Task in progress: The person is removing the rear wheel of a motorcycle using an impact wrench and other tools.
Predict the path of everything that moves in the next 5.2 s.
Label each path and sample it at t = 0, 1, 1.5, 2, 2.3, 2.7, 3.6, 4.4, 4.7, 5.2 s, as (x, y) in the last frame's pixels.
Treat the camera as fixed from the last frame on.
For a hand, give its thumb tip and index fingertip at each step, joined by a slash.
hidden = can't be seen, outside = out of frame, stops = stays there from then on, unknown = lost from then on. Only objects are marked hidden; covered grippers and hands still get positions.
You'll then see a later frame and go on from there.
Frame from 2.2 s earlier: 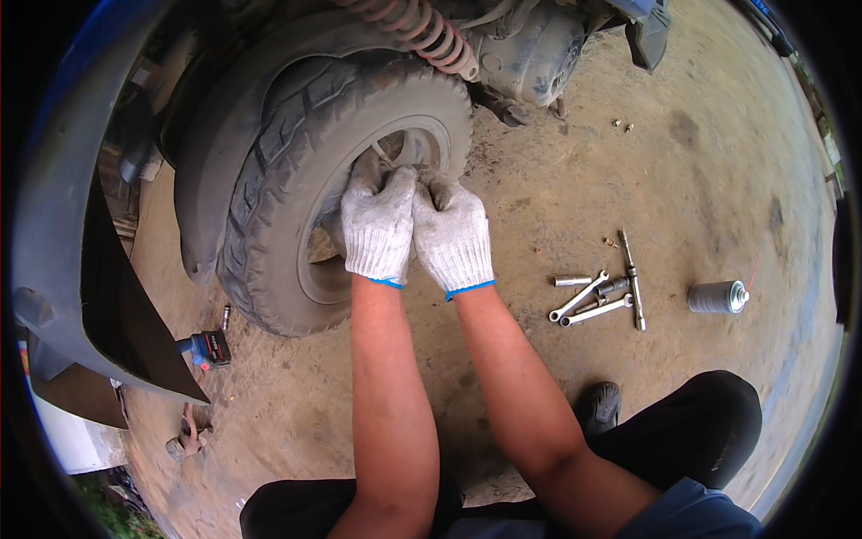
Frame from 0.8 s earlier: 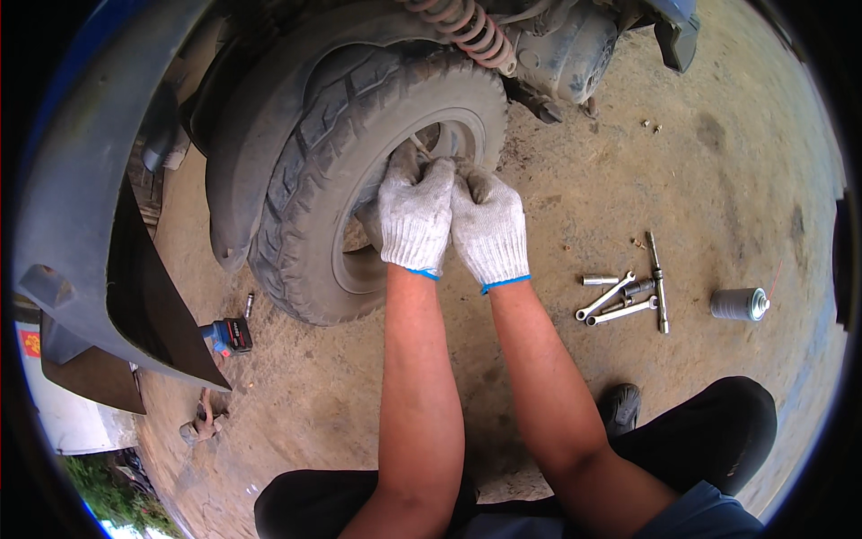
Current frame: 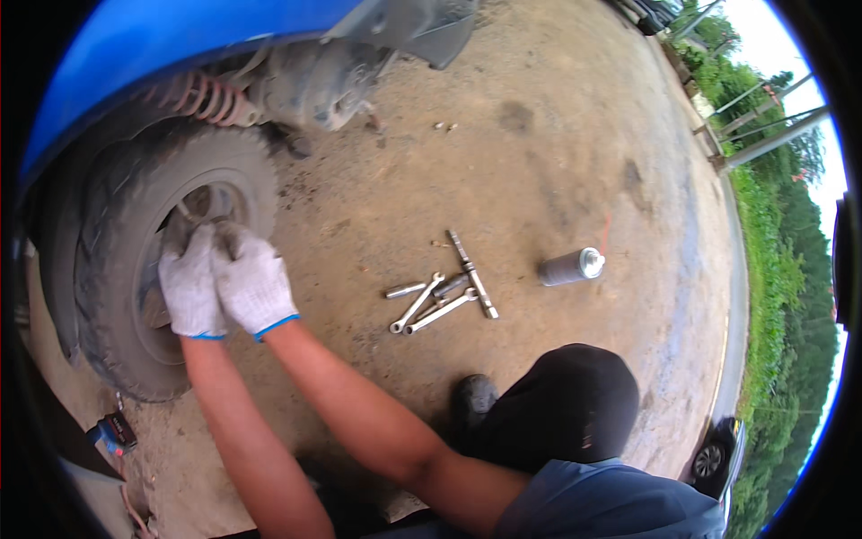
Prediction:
right hand: (218, 243)/(224, 230) (212, 243)/(217, 231) (214, 244)/(218, 235) (215, 243)/(218, 234) (214, 242)/(218, 237) (215, 242)/(218, 235) (220, 241)/(223, 230) (221, 240)/(225, 231) (220, 241)/(225, 232) (268, 234)/(266, 236)

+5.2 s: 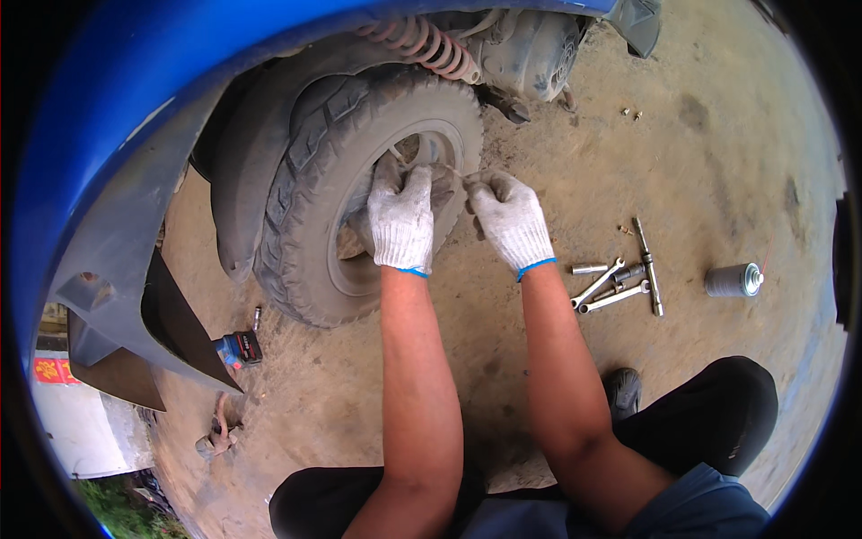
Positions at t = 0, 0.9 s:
thin bent metal wire clip: (454, 171) (622, 225)
left hand: (427, 168)/(413, 146) (514, 270)/(516, 272)
right hand: (481, 186)/(475, 188) (645, 240)/(642, 231)

